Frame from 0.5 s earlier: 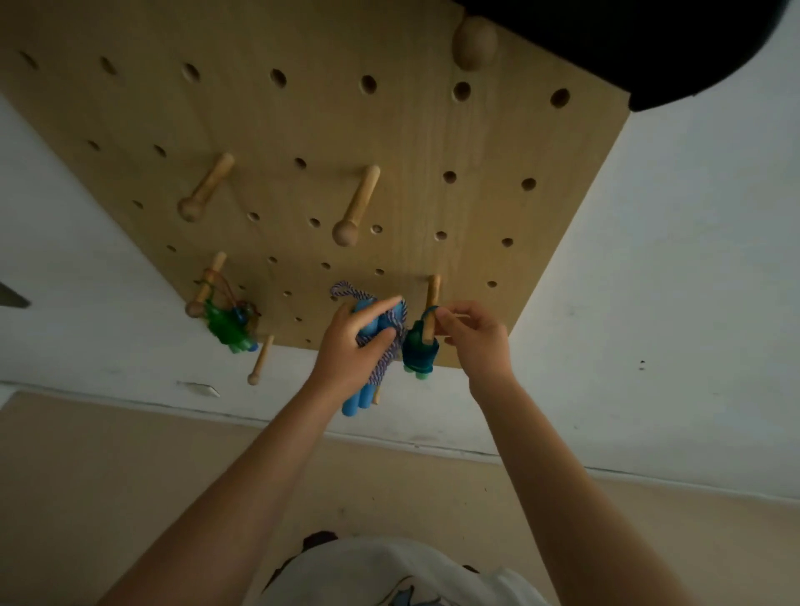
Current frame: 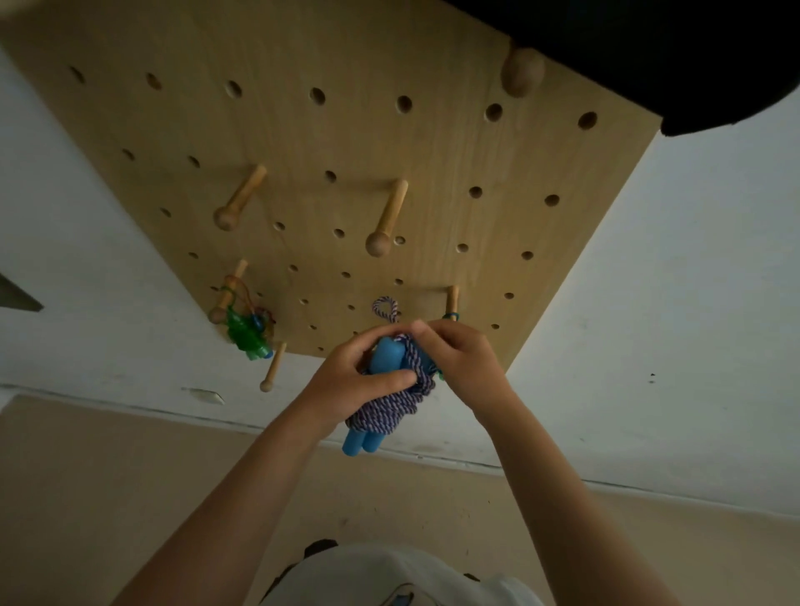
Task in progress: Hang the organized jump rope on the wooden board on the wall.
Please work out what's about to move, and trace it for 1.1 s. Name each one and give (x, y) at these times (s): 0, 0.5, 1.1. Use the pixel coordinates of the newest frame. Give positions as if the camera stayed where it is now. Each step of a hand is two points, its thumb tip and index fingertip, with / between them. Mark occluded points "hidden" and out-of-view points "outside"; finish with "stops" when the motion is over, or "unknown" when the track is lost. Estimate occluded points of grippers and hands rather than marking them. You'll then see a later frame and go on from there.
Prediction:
coiled jump rope with blue handles: (390, 390) (392, 412) (430, 403)
left hand: (421, 375)/(413, 328) (402, 338)/(406, 345) (431, 360)/(432, 364)
right hand: (412, 324)/(410, 341) (406, 377)/(408, 373) (454, 362)/(448, 367)

